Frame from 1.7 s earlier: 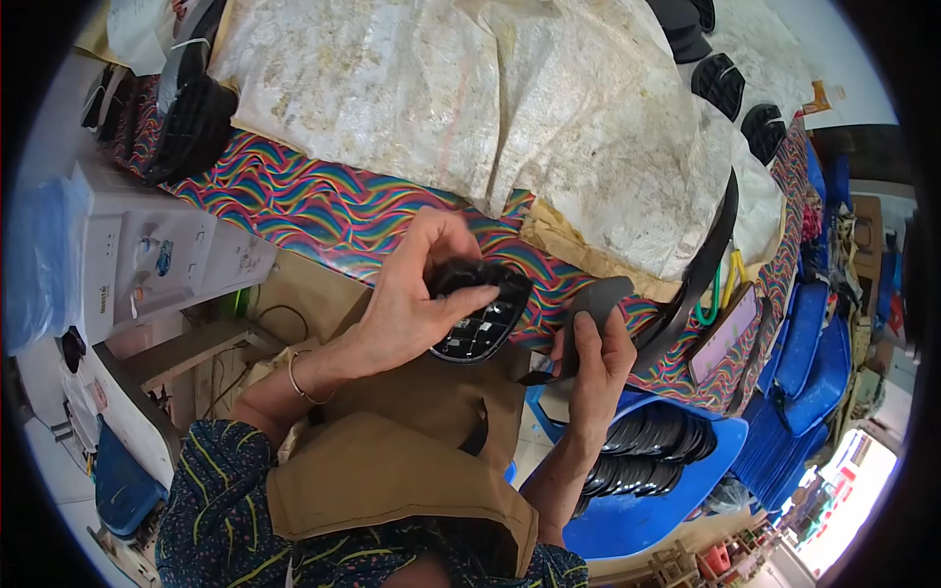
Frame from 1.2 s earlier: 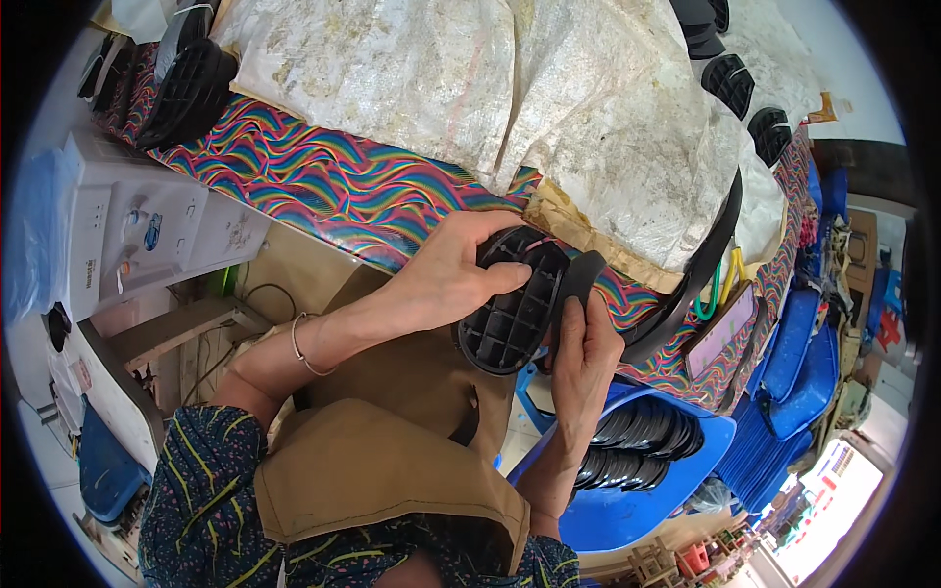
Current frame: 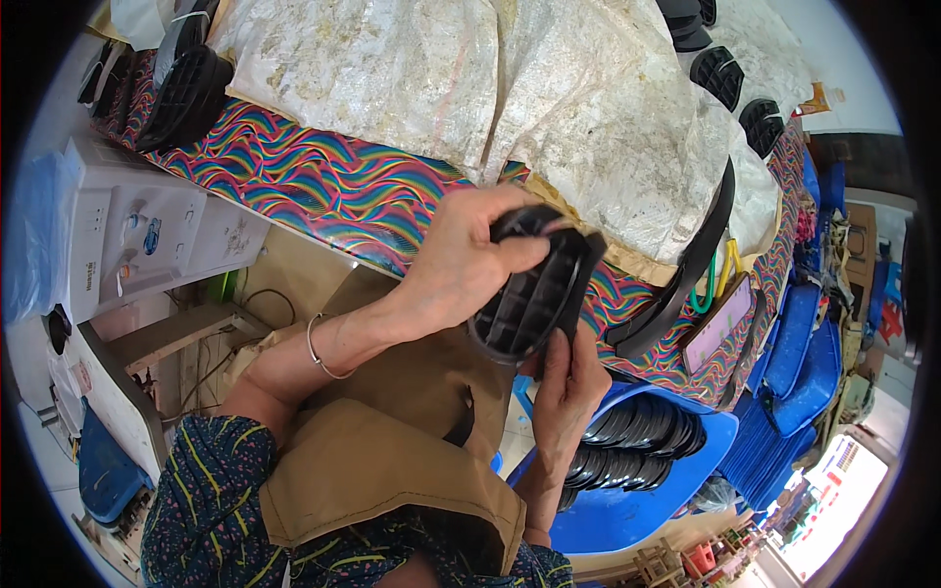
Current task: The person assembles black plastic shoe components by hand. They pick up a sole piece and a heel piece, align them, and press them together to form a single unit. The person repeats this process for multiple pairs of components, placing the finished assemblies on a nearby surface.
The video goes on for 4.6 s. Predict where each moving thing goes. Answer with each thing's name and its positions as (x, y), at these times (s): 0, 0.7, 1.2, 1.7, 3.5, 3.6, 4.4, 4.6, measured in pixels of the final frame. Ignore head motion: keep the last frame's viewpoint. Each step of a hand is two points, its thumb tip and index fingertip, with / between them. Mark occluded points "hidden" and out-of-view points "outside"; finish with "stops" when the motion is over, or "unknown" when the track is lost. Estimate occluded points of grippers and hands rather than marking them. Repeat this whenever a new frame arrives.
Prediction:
black plastic heel block: (531, 288) (548, 282) (533, 295) (507, 369) (530, 402) (528, 404) (506, 419) (507, 414)
black wrapping strip: (569, 323) (566, 347) (584, 327) (555, 347) (565, 403) stops
left hand: (543, 245)/(551, 229) (560, 240)/(566, 225) (520, 269)/(519, 218) (514, 257)/(519, 188) (479, 382)/(577, 384) (469, 382)/(570, 385) (467, 409)/(521, 404) (485, 412)/(548, 401)
right hand: (555, 336)/(553, 312) (557, 356)/(544, 338) (573, 347)/(581, 311) (564, 385)/(591, 333) (583, 405)/(569, 412) (588, 402)/(573, 412) (601, 405)/(581, 409) (596, 404)/(578, 406)

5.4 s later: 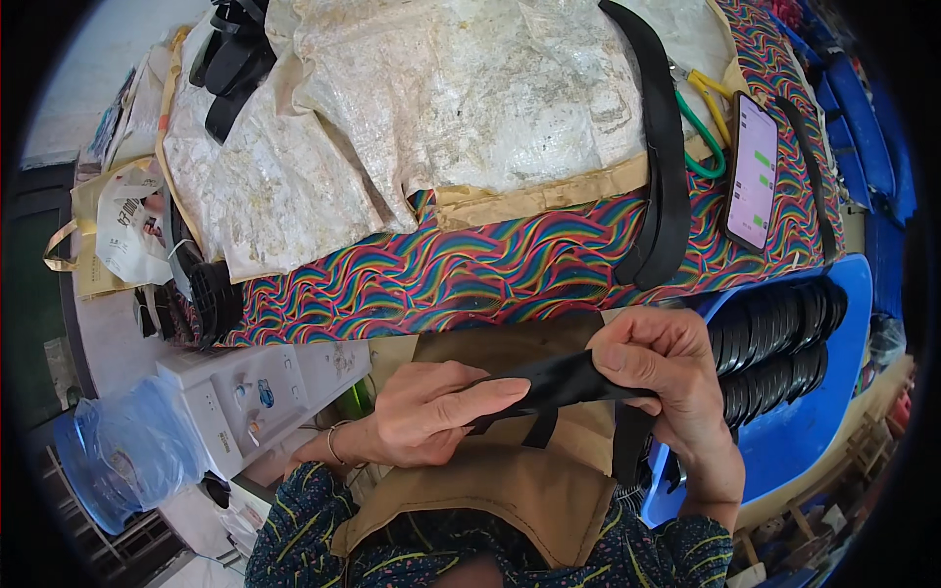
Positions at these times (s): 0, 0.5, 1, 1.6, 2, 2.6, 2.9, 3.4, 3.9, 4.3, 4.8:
black plastic heel block: (503, 413) (489, 407) (500, 409) (510, 352) (523, 329) (524, 323) (555, 304) (566, 299) (564, 285) (556, 285) (559, 295)
black wrapping strip: (559, 379) (534, 370) (515, 364) (517, 276) (534, 243) (542, 227) (567, 207) (590, 207) (587, 192) (567, 189) (576, 202)
left hand: (482, 409)/(525, 380) (497, 400)/(493, 365) (488, 394)/(476, 349) (500, 336)/(471, 263) (522, 308)/(496, 231) (528, 302)/(504, 217) (556, 285)/(528, 197) (559, 285)/(536, 203) (555, 264)/(534, 192) (555, 263)/(527, 185) (551, 273)/(519, 202)
right hand: (604, 350)/(589, 356) (592, 360)/(593, 348) (606, 371)/(607, 354) (586, 354)/(587, 350) (596, 331)/(584, 329) (649, 307)/(649, 304) (626, 318)/(617, 319) (621, 310)/(605, 290) (599, 337)/(588, 303) (605, 339)/(606, 312) (590, 362)/(578, 338)

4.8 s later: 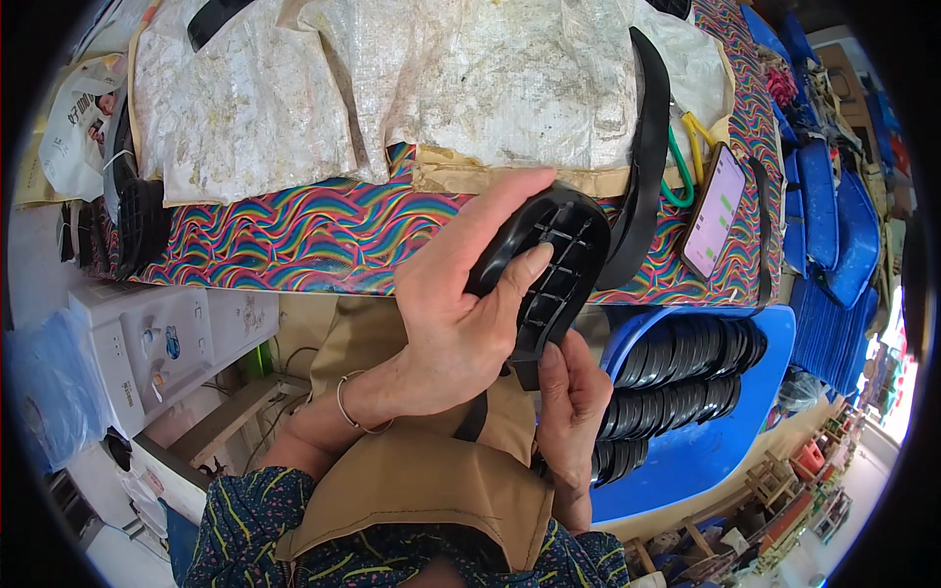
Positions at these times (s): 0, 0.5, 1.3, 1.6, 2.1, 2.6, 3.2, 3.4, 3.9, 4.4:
black plastic heel block: (553, 273) (561, 304) (524, 288) (531, 285) (538, 301) (610, 296) (608, 296) (598, 306) (585, 311) (551, 311)
black wrapping strip: (573, 193) (592, 243) (535, 223) (541, 218) (558, 226) (619, 222) (623, 223) (616, 235) (601, 240) (572, 245)
left hand: (546, 252)/(536, 175) (543, 289)/(539, 235) (516, 283)/(475, 214) (526, 274)/(483, 196) (541, 284)/(521, 200) (562, 310)/(586, 213) (552, 293)/(566, 240) (543, 295)/(546, 241) (554, 275)/(558, 234) (551, 308)/(573, 234)
right hand: (545, 349)/(533, 325) (550, 361)/(538, 326) (553, 328)/(538, 311) (561, 326)/(531, 310) (580, 312)/(568, 312) (650, 302)/(614, 281) (664, 313)/(630, 284) (650, 317)/(622, 285) (626, 317)/(601, 293) (592, 316)/(560, 308)

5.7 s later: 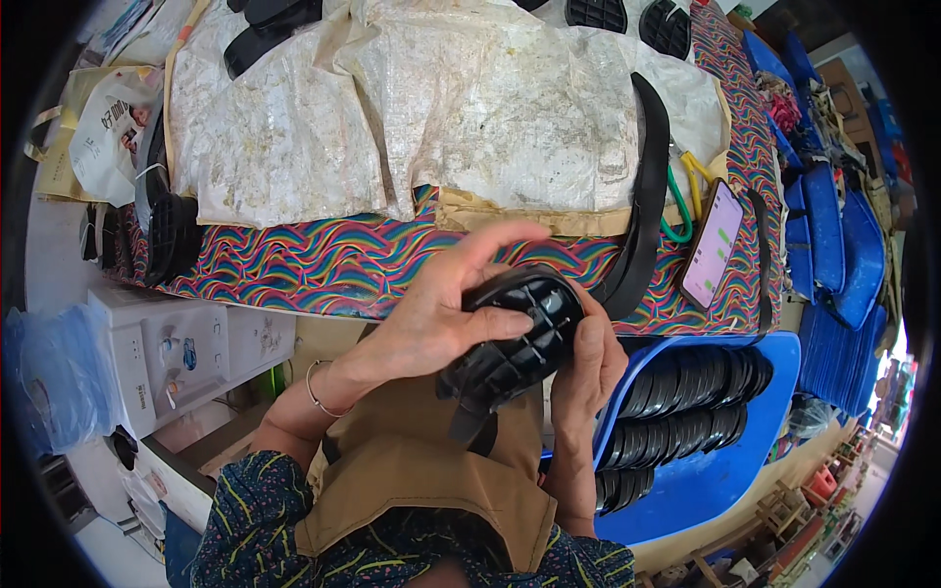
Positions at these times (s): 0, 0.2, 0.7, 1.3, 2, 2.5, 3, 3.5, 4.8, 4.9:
black plastic heel block: (516, 337) (519, 337) (537, 313) (528, 304) (523, 288) (514, 288) (492, 282) (534, 296) (512, 294) (513, 294)
black wrapping strip: (541, 272) (547, 273) (555, 249) (533, 250) (533, 223) (499, 287) (482, 280) (532, 288) (522, 276) (524, 275)
left hand: (527, 334)/(544, 238) (535, 326)/(539, 231) (539, 299)/(519, 207) (518, 297)/(473, 216) (527, 277)/(505, 201) (491, 284)/(523, 270) (476, 277)/(514, 236) (509, 302)/(535, 220) (487, 286)/(493, 227) (484, 291)/(494, 240)
right hand: (593, 313)/(560, 286) (584, 312)/(570, 282) (612, 294)/(586, 258) (553, 347)/(523, 368) (558, 306)/(559, 313) (540, 311)/(571, 287) (510, 318)/(542, 285) (542, 318)/(571, 268) (518, 300)/(528, 259) (519, 300)/(530, 259)

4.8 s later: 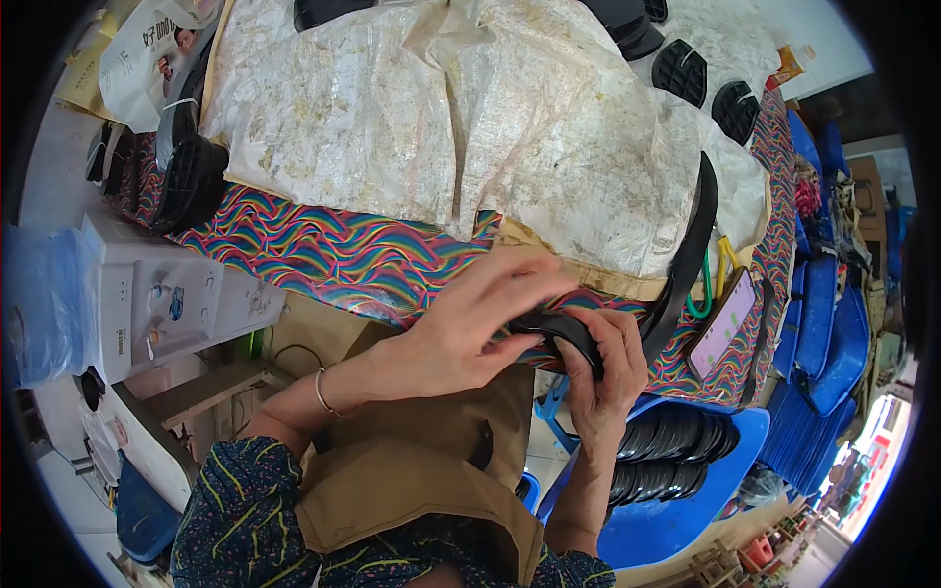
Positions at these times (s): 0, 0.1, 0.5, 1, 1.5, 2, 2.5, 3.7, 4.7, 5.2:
black plastic heel block: (556, 341) (556, 341) (563, 339) (564, 337) (591, 337) (570, 333) (566, 328) (571, 340) (556, 329) (584, 360)
black wrapping strip: (569, 326) (570, 326) (577, 328) (582, 321) hidden hidden hidden (578, 331) (554, 326) (616, 293)
left hand: (535, 328)/(563, 280) (528, 331)/(560, 293) (533, 329)/(550, 304) (530, 321)/(518, 307) (593, 331)/(600, 281) (532, 319)/(582, 299) (538, 313)/(585, 306) (561, 327)/(610, 313) (544, 326)/(559, 299) (553, 386)/(590, 351)
right hand: (554, 343)/(576, 311) (554, 343)/(577, 311) (558, 342)/(581, 310) (572, 333)/(593, 307) (635, 335)/(626, 308) (578, 345)/(604, 329) (581, 332)/(606, 321) (579, 339)/(586, 358) (566, 414)/(541, 427) (628, 378)/(592, 343)

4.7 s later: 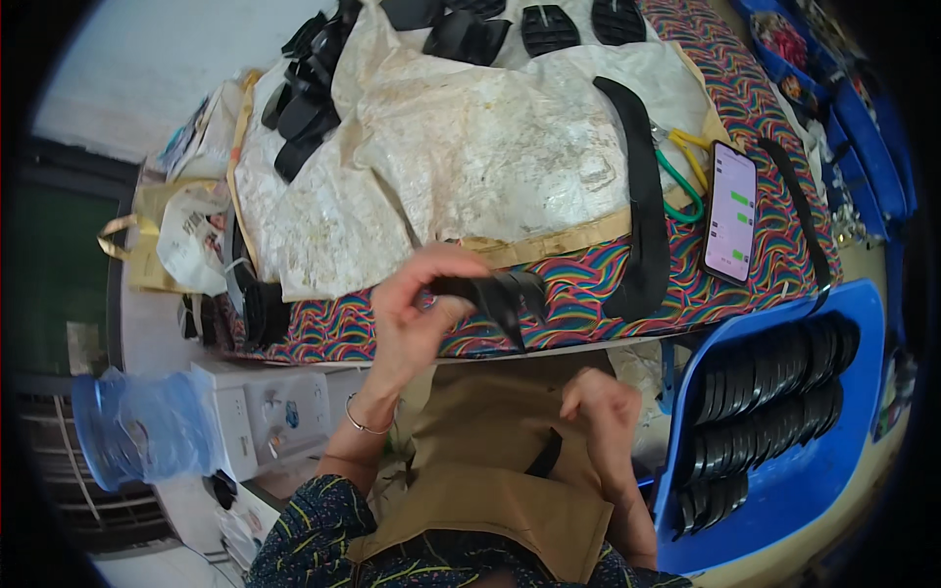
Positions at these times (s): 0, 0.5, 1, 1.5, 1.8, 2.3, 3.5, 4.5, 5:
black plastic heel block: (493, 298) (525, 313) (560, 302) (573, 313) (565, 313) (537, 327) (502, 327) (484, 303) (468, 295)
black wrapping strip: (490, 297) (520, 244) (552, 243) (578, 251) (569, 252) (533, 269) hidden hidden hidden
left hand: (480, 300)/(480, 275) (466, 335)/(488, 297) (493, 302)/(515, 312) (528, 298)/(546, 274) (535, 346)/(535, 262) (489, 308)/(505, 298) (447, 311)/(498, 257) (426, 255)/(479, 228) (402, 249)/(455, 220)
right hand: (580, 379)/(570, 402) (604, 316)/(561, 301) (614, 317)/(595, 292) (641, 322)/(607, 295) (633, 314)/(595, 294) (602, 318)/(567, 302) (573, 295)/(535, 295) (551, 297)/(529, 289) (536, 325)/(526, 314)

